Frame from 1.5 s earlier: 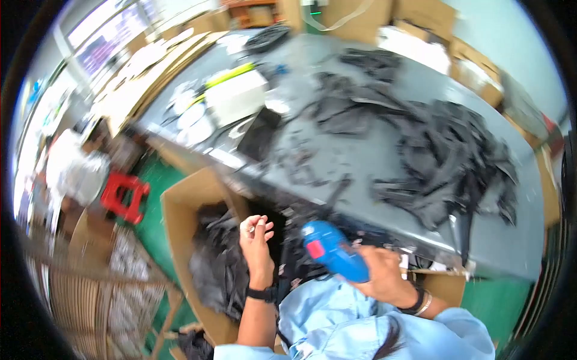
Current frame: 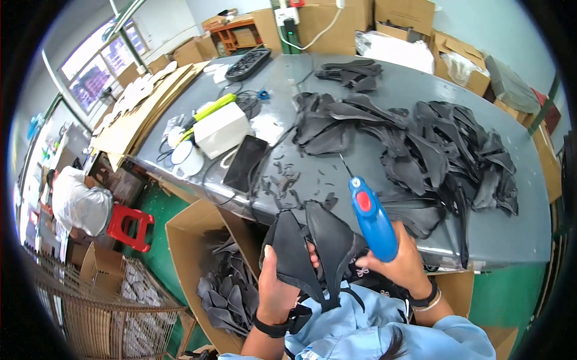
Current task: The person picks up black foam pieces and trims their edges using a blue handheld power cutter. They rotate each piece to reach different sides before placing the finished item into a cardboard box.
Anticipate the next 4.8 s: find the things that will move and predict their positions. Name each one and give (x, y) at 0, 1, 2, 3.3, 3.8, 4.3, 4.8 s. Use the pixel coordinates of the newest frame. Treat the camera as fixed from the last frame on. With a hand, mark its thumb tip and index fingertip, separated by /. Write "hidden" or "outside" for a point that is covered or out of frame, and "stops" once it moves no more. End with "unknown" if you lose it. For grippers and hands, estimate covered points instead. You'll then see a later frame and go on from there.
blue handheld power cutter: (372, 219) (361, 207) (311, 279) (317, 274) stops
black V-shaped foam piece: (316, 252) (330, 267) (269, 239) (219, 290) (218, 290) (200, 277) (206, 286)
left hand: (269, 247)/(308, 240) (248, 264)/(285, 248) (276, 299)/(257, 255) (223, 286)/(223, 246) (232, 285)/(234, 247) (230, 262)/(237, 242) (241, 264)/(227, 243)
right hand: (357, 265)/(381, 234) (355, 250)/(365, 224) (317, 310)/(333, 282) (323, 308)/(338, 275) (327, 306)/(338, 275) (342, 296)/(343, 270) (340, 297)/(341, 272)

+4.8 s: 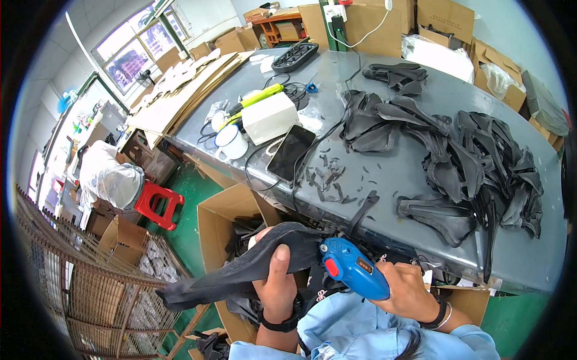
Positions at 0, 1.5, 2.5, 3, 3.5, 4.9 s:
blue handheld power cutter: (353, 267) (344, 279) (352, 270) (355, 269) (352, 275) (344, 270)
black V-shaped foam piece: (248, 267) (286, 258) (275, 280) (257, 276) (235, 262) (272, 264)
left hand: (283, 249)/(271, 227) (342, 266)/(342, 244) (289, 253)/(282, 233) (301, 258)/(305, 241) (306, 261)/(311, 248) (281, 253)/(263, 234)
right hand: (369, 295)/(375, 268) (352, 315)/(362, 279) (367, 298)/(373, 270) (373, 294)/(377, 268) (378, 295)/(377, 276) (353, 299)/(360, 273)

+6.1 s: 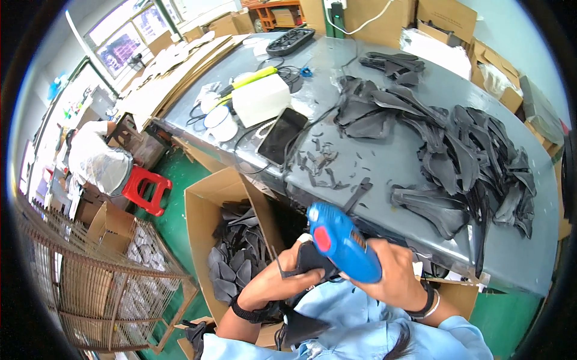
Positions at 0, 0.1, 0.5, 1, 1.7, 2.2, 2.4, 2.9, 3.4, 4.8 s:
blue handheld power cutter: (343, 241) (348, 224) (377, 191) (381, 182) (346, 233) (326, 258) (325, 261) (339, 254) (340, 258) (349, 254)
black V-shaped foam piece: (305, 268) (324, 272) (323, 252) (306, 256) (258, 249) (244, 258) (245, 259) (247, 238) (246, 238) (239, 228)
left hand: (322, 276)/(329, 255) (344, 284)/(348, 257) (355, 285)/(362, 241) (312, 272)/(307, 242) (273, 260)/(258, 224) (271, 271)/(264, 234) (282, 269)/(271, 247) (260, 265)/(257, 233) (247, 261)/(244, 231) (246, 240)/(253, 220)
right hand: (350, 273)/(364, 246) (346, 264)/(362, 233) (361, 236)/(375, 211) (358, 231)/(377, 204) (332, 281)/(363, 242) (319, 306)/(350, 263) (318, 309)/(350, 266) (334, 296)/(362, 258) (339, 294)/(363, 263) (360, 282)/(372, 254)

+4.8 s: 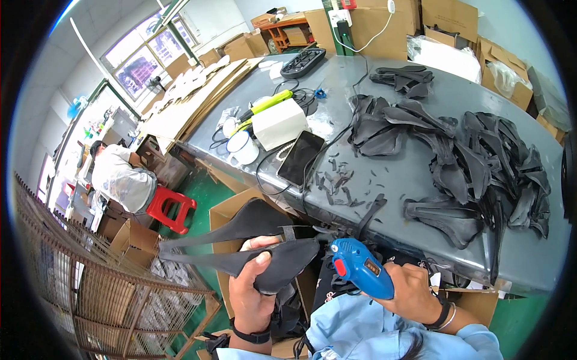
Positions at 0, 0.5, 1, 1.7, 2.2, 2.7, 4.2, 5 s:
blue handheld power cutter: (362, 268) (356, 278) (377, 259) (358, 280) (401, 263) (430, 208) (375, 245) (380, 231)
black V-shaped foam piece: (257, 247) (254, 246) (255, 286) hidden hidden hidden hidden hidden
black V-shaped foam piece: (447, 220) (447, 220) (447, 220) (447, 220) (441, 223) (381, 247) (340, 264) (311, 262)
left hand: (264, 258)/(270, 240) (296, 261)/(297, 246) (256, 275)/(258, 274) (404, 196)/(406, 192) (397, 236)/(402, 220) (360, 284)/(364, 270) (321, 267)/(324, 253) (330, 249)/(344, 231)
right hand: (373, 294)/(384, 268) (373, 303)/(379, 277) (371, 291)/(390, 262) (368, 305)/(380, 278) (397, 290)/(418, 263) (412, 243)/(432, 223) (365, 284)/(388, 254) (365, 281)/(394, 244)

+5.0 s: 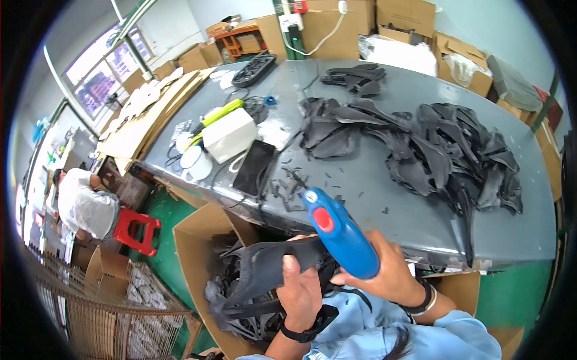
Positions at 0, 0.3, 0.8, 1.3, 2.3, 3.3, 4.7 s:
blue handheld power cutter: (340, 233) (327, 275) (325, 277) (328, 275) (326, 277) (322, 286) (327, 277)
black V-shaped foam piece: (273, 272) (230, 289) (233, 286) (216, 283) (207, 282) (247, 264) (248, 295)
left hand: (290, 257)/(304, 237) (229, 284)/(231, 249) (241, 277)/(242, 247) (251, 267)/(247, 246) (266, 262)/(260, 246) (313, 258)/(308, 251) (263, 266)/(252, 251)
right hand: (332, 285)/(357, 245) (325, 313)/(347, 278) (329, 308)/(345, 278) (344, 299)/(349, 272) (341, 302)/(348, 276) (329, 326)/(339, 286) (340, 303)/(349, 276)

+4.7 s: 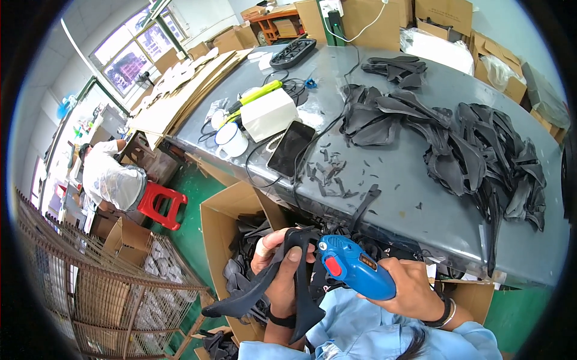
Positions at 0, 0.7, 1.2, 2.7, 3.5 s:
blue handheld power cutter: (356, 266) (356, 268) (347, 279) (342, 268) (339, 275)
black V-shaped foam piece: (278, 277) (241, 262) (247, 252) (274, 268) (298, 267)
left hand: (296, 248)/(286, 232) (299, 254)/(305, 240) (318, 265)/(325, 244) (289, 256)/(271, 236) (328, 276)/(332, 254)
right hand: (365, 295)/(378, 268) (375, 289)/(381, 269) (368, 300)/(370, 279) (357, 294)/(364, 270) (364, 296)/(368, 273)

